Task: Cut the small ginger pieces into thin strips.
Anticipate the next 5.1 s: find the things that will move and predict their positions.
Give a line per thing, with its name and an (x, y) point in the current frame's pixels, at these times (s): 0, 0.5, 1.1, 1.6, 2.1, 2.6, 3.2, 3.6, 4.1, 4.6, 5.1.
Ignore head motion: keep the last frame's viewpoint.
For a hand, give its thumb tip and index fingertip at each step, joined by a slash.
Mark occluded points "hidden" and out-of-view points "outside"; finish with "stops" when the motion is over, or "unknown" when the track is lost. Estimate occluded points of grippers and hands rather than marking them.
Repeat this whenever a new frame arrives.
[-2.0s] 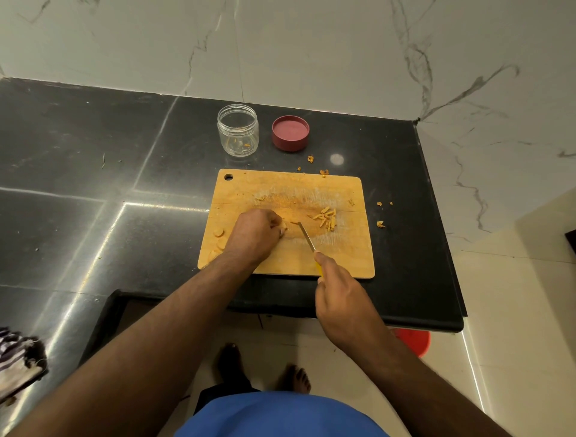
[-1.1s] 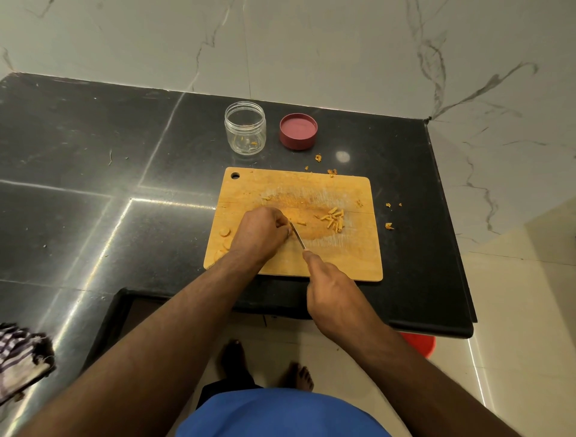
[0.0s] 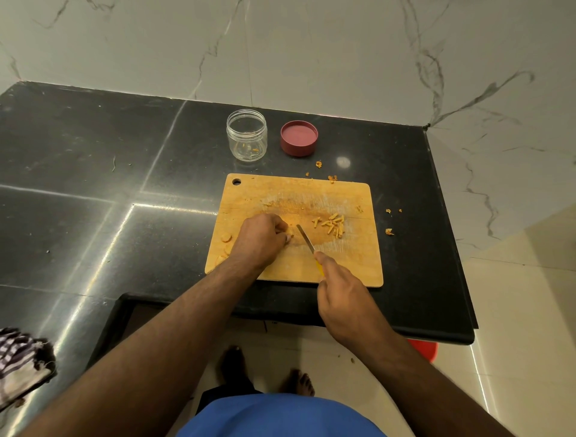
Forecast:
yellow-handled knife: (314, 252) (301, 249) (322, 256) (302, 252) (311, 267) (309, 262) (316, 270) (317, 258) (299, 248) (305, 262) (304, 252)
right hand: (320, 275)/(315, 245) (309, 275)/(299, 244) (327, 285)/(322, 251) (308, 276)/(302, 244) (320, 292)/(313, 258) (315, 287)/(309, 254) (325, 289)/(318, 258) (323, 282)/(318, 250) (305, 272)/(297, 242) (311, 289)/(304, 255) (308, 279)/(304, 246)

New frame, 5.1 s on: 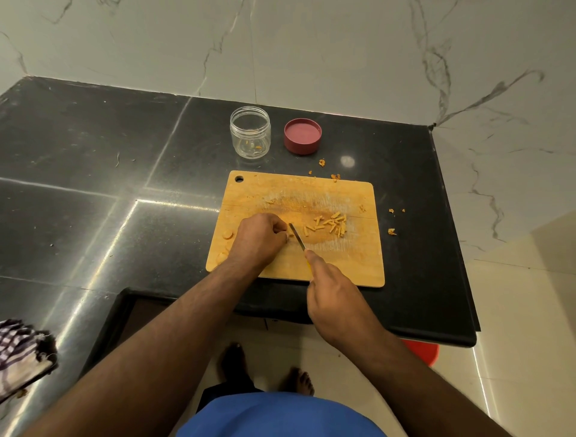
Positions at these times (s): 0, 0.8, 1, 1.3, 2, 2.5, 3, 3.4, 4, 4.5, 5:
yellow-handled knife: (305, 250) (313, 266) (320, 251) (303, 250) (308, 259) (305, 253) (301, 256) (313, 256) (304, 257) (327, 259) (337, 256)
left hand: (284, 229)/(283, 223) (284, 228)/(284, 226) (284, 229)/(283, 223) (283, 229)/(284, 225) (284, 229)/(285, 228) (284, 230)/(285, 229) (282, 229)/(284, 230) (282, 229)/(284, 228) (263, 216)/(271, 212) (262, 222)/(267, 216) (247, 218)/(254, 214)
right hand: (309, 277)/(305, 244) (321, 293)/(316, 257) (324, 282)/(319, 248) (308, 277)/(303, 244) (312, 283)/(308, 252) (310, 276)/(306, 245) (308, 283)/(303, 251) (317, 283)/(312, 250) (311, 289)/(305, 255) (338, 287)/(331, 254) (344, 280)/(341, 249)

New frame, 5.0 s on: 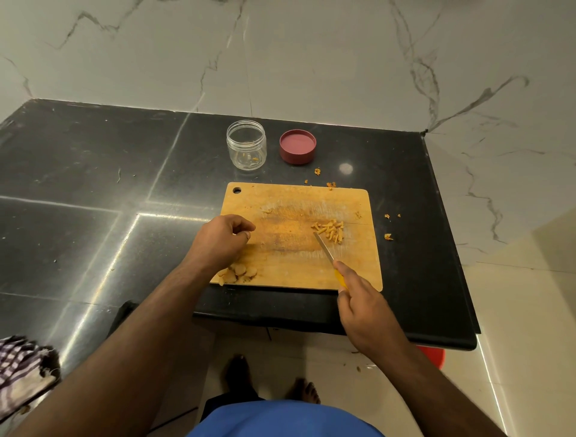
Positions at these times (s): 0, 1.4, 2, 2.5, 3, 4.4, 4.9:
yellow-handled knife: (334, 262) (321, 267) (326, 262) (325, 262) (311, 257) (305, 255) (305, 265)
small ginger slice: hidden (236, 262) (281, 243) (282, 240) (288, 239) stops
left hand: (245, 228)/(252, 224) (239, 256)/(238, 250) (279, 235)/(288, 233) (279, 242)/(278, 228) (285, 241)/(283, 230) stops
right hand: (342, 286)/(338, 256) (328, 288)/(324, 257) (331, 286)/(329, 254) (331, 284)/(327, 254) (318, 280)/(313, 250) (309, 281)/(304, 249) (309, 292)/(303, 259)

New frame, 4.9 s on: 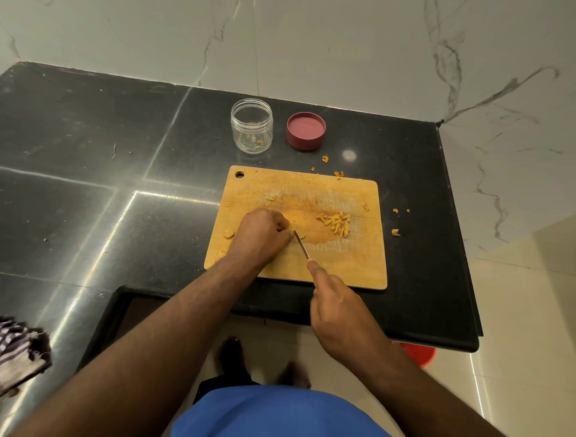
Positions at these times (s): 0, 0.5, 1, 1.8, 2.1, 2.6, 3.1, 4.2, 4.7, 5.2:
yellow-handled knife: (309, 259) (313, 253) (322, 259) (305, 247) (304, 253) (315, 254) (300, 245) (298, 245) (325, 254) (300, 248)
right hand: (312, 288)/(308, 252) (316, 283)/(311, 247) (334, 279)/(328, 253) (311, 270)/(306, 238) (309, 281)/(305, 247) (318, 281)/(315, 246) (306, 271)/(301, 239) (305, 272)/(298, 239) (325, 283)/(323, 247) (305, 272)/(299, 240)

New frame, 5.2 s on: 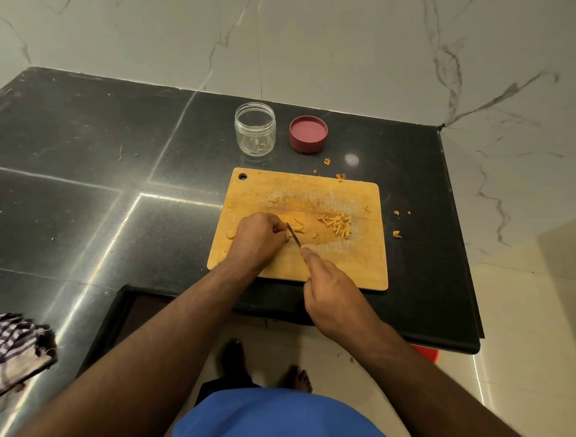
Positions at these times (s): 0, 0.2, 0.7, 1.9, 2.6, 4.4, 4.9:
yellow-handled knife: (301, 248) (300, 248) (326, 254) (319, 255) (302, 257) (300, 261) (314, 252)
left hand: (283, 230)/(285, 226) (284, 229)/(285, 226) (287, 230)/(285, 223) (286, 230)/(285, 226) (285, 230)/(285, 230) (254, 222)/(265, 219) (249, 224)/(257, 220)
right hand: (307, 272)/(300, 240) (306, 274)/(299, 242) (328, 284)/(323, 247) (323, 287)/(317, 250) (307, 283)/(302, 250) (309, 291)/(302, 256) (321, 283)/(316, 252)

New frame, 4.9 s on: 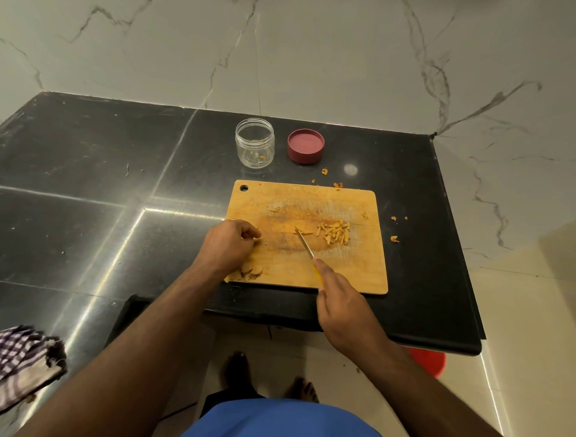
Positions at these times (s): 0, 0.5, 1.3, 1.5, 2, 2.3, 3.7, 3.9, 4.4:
yellow-handled knife: (314, 258) (325, 267) (303, 267) (305, 269) (307, 271) (308, 269) (317, 256) (314, 246) (300, 244)
small ginger slice: hidden hidden (236, 274) (241, 261) (252, 262) (251, 247) (280, 246) stops
left hand: (251, 233)/(259, 229) (239, 234)/(249, 228) (233, 280)/(233, 253) (235, 266)/(240, 244) (259, 260)/(257, 251) (252, 244)/(253, 239) (275, 239)/(282, 234) (274, 239)/(282, 234) (275, 241)/(281, 239)
right hand: (322, 287)/(316, 258) (336, 295)/(328, 263) (312, 293)/(307, 261) (314, 296)/(309, 263) (315, 295)/(309, 263) (317, 294)/(311, 261) (331, 279)/(319, 250) (326, 259)/(320, 241) (313, 249)/(305, 241)

